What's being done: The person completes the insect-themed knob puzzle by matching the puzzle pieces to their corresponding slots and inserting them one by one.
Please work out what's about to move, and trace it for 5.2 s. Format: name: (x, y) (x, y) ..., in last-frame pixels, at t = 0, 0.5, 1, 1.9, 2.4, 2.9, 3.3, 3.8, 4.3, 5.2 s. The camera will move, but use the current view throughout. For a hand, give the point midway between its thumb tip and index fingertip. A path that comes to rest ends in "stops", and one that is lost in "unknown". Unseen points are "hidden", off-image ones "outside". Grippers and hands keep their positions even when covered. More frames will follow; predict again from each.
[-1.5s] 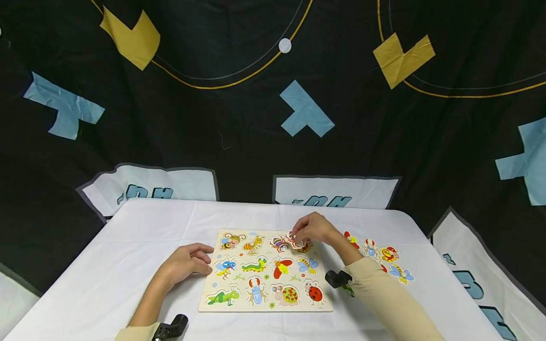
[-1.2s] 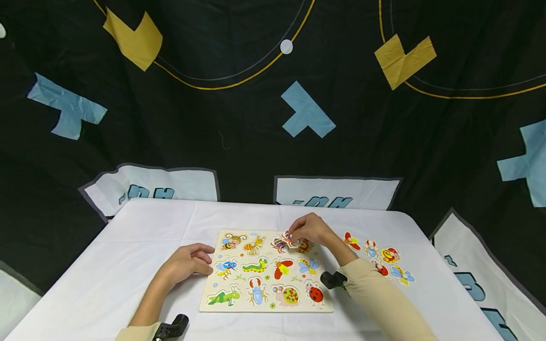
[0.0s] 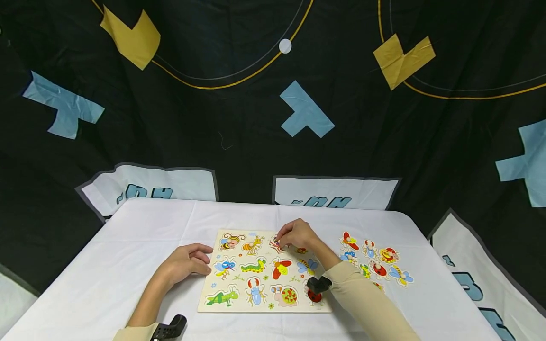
right hand: (272, 241) (270, 242) (270, 241) (270, 241) (275, 241) (288, 238) (302, 236) (319, 233) (335, 231) (365, 233)

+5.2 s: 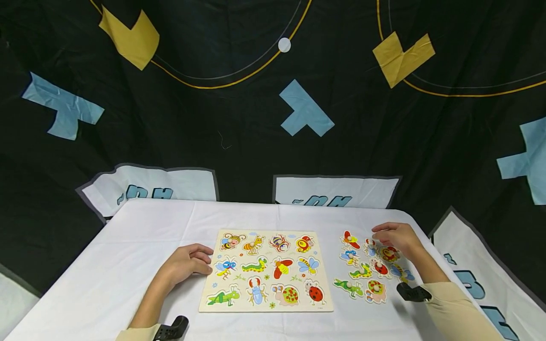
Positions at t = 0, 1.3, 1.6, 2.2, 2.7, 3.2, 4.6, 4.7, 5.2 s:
red and yellow bug puzzle piece: (390, 254) (389, 254) (389, 254) (389, 254) (388, 253) (381, 249) (340, 241) (337, 241) (325, 241)
right hand: (365, 232) (380, 249) (379, 251) (381, 252) (382, 249) (375, 245) (333, 238) (331, 238) (318, 238)

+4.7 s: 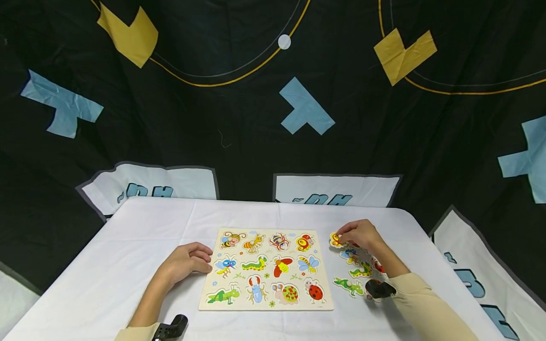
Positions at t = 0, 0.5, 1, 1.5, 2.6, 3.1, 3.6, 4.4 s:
red and yellow bug puzzle piece: (337, 240) (325, 240) (311, 241) (304, 243) stops
right hand: (331, 236) (318, 236) (306, 238) (299, 239) (297, 240) (297, 240) (297, 240) (309, 239)

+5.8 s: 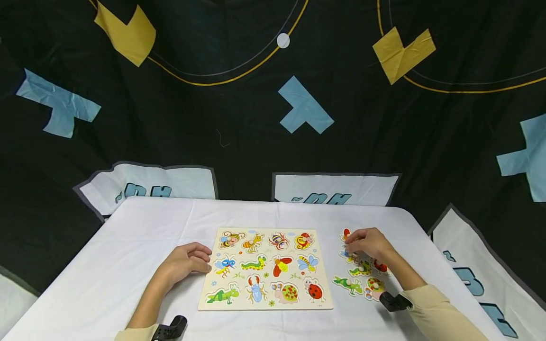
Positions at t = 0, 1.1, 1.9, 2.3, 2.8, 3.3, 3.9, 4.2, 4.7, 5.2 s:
blue fly puzzle piece: (349, 255) (348, 254) (348, 254) (347, 253) (344, 251) (333, 249) (317, 249) (309, 248) (291, 248) (278, 249)
right hand: (339, 245) (341, 253) (341, 253) (340, 252) (336, 249) (326, 247) (311, 245) (304, 245) (285, 244) (272, 247)

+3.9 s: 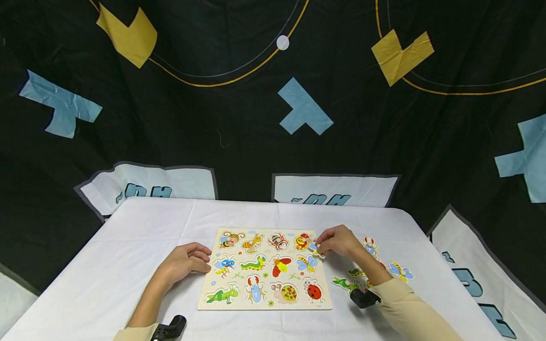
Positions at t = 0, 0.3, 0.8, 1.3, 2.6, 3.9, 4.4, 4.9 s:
blue fly puzzle piece: (317, 249) (308, 248) (290, 248) (277, 249) (244, 259) (222, 267) stops
right hand: (311, 246) (303, 245) (285, 244) (272, 247) (239, 257) (217, 265) stops

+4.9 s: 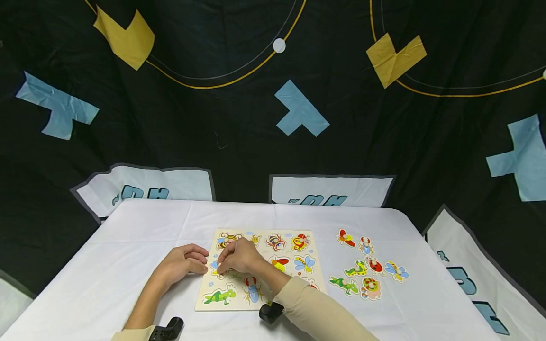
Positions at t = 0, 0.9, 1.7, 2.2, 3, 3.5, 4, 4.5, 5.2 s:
right hand: (213, 267) (214, 267) (215, 267) (226, 264) (262, 250) (282, 249) (304, 249) (323, 251) (342, 259)

